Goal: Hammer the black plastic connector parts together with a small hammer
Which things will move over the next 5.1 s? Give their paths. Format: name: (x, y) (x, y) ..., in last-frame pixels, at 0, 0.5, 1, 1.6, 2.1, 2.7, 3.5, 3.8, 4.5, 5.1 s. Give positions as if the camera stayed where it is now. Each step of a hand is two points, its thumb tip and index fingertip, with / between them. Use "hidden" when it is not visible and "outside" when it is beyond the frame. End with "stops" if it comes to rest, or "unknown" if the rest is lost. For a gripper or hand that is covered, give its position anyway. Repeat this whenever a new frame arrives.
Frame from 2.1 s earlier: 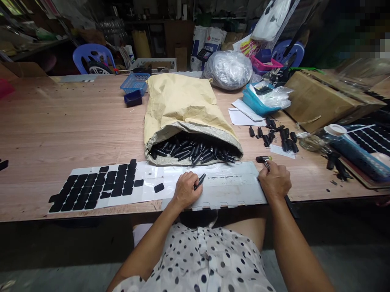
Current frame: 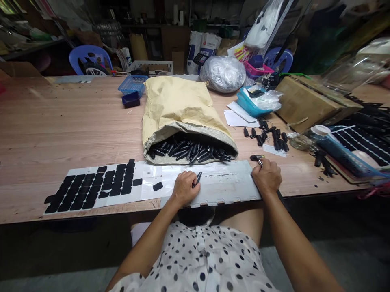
small hammer with yellow tip: (266, 175) (267, 175) (267, 175) (228, 198) (228, 201) (261, 185) (261, 186) (260, 185) (260, 185) (227, 198)
left hand: (194, 184)/(192, 185) (200, 184)/(197, 180) (197, 182)/(197, 180) (199, 183)/(200, 180) (198, 184)/(199, 182) (199, 182)/(198, 182) (202, 215)/(203, 219) (195, 175)/(194, 173) (194, 182)/(194, 180) (197, 183)/(197, 180)
right hand: (258, 166)/(258, 160) (259, 166)/(259, 160) (257, 168)/(257, 168) (215, 188)/(205, 178) (216, 189)/(207, 181) (251, 174)/(246, 170) (247, 175)/(245, 169) (247, 174)/(245, 169) (250, 176)/(253, 173) (221, 195)/(216, 180)

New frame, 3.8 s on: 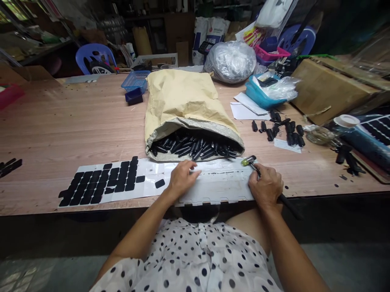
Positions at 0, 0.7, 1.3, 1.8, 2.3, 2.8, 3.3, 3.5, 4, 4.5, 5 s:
small hammer with yellow tip: (269, 183) (269, 183) (231, 197) (222, 201) (235, 193) (279, 180) (278, 182) (277, 182) (275, 180) (281, 180) (226, 199)
black plastic connector: hidden (200, 176) (203, 177) (202, 178) (204, 177) (209, 197) hidden hidden hidden hidden hidden
left hand: (199, 172)/(197, 170) (197, 179)/(197, 177) (200, 180)/(200, 177) (201, 180)/(202, 177) (201, 181)/(201, 178) (205, 200)/(206, 196) (199, 217)/(203, 210) (205, 204)/(207, 198) (181, 154)/(180, 155) (199, 178)/(199, 175) (201, 179)/(202, 176)
right hand: (255, 172)/(253, 166) (258, 173)/(261, 170) (225, 193)/(220, 178) (218, 195)/(206, 181) (230, 190)/(223, 174) (272, 173)/(270, 168) (271, 173)/(270, 168) (270, 173)/(269, 167) (268, 173)/(268, 167) (274, 174)/(271, 169) (220, 192)/(210, 178)

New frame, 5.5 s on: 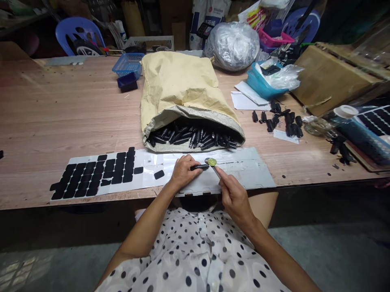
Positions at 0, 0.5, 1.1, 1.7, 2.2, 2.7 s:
small hammer with yellow tip: (228, 186) (267, 169) (277, 168) (275, 169) (277, 168) (228, 189)
black plastic connector: (199, 167) (199, 167) (201, 205) hidden hidden hidden
left hand: (199, 169)/(202, 166) (200, 170)/(199, 166) (198, 209)/(198, 205) (176, 142)/(177, 140) (198, 167)/(197, 166) (199, 171)/(200, 168)
right hand: (221, 182)/(212, 167) (260, 164)/(257, 152) (271, 161)/(269, 154) (270, 161)/(268, 154) (272, 162)/(270, 154) (219, 181)/(210, 170)

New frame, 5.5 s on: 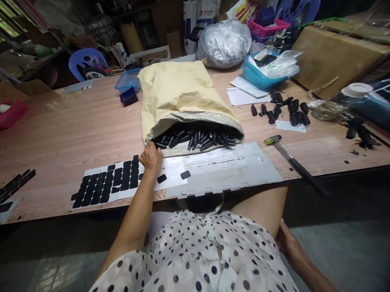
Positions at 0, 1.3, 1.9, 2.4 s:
small hammer with yellow tip: (296, 164) (248, 183) (235, 186) (275, 165)
left hand: (158, 149)/(156, 148) (202, 170)/(205, 166) (202, 170)/(205, 166) (203, 170)/(204, 169)
right hand: (269, 217)/(259, 213) (243, 180)/(236, 168) (228, 186)/(217, 171) (267, 164)/(262, 151)

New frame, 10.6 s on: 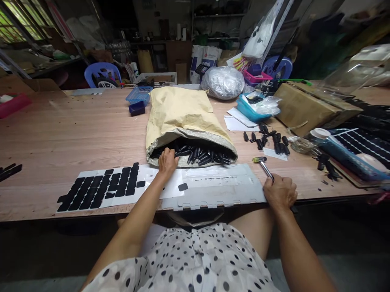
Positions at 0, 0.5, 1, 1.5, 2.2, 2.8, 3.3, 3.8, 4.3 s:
small hammer with yellow tip: (274, 181) (275, 179) (229, 205) (216, 202) (218, 202) (215, 203) (235, 192) (259, 189) (259, 190)
left hand: (176, 158)/(175, 156) (195, 183)/(195, 180) (198, 186)/(198, 182) (199, 186)/(199, 184) (197, 186)/(198, 183) (199, 186)/(199, 184) (197, 186)/(198, 183) (196, 223)/(198, 225) (195, 229)/(198, 225)
right hand: (269, 178)/(268, 174) (270, 179)/(267, 178) (220, 199)/(217, 187) (211, 197)/(203, 180) (211, 195)/(204, 181) (210, 196)/(201, 183) (231, 188)/(225, 175) (252, 182)/(247, 175) (250, 182)/(246, 176)

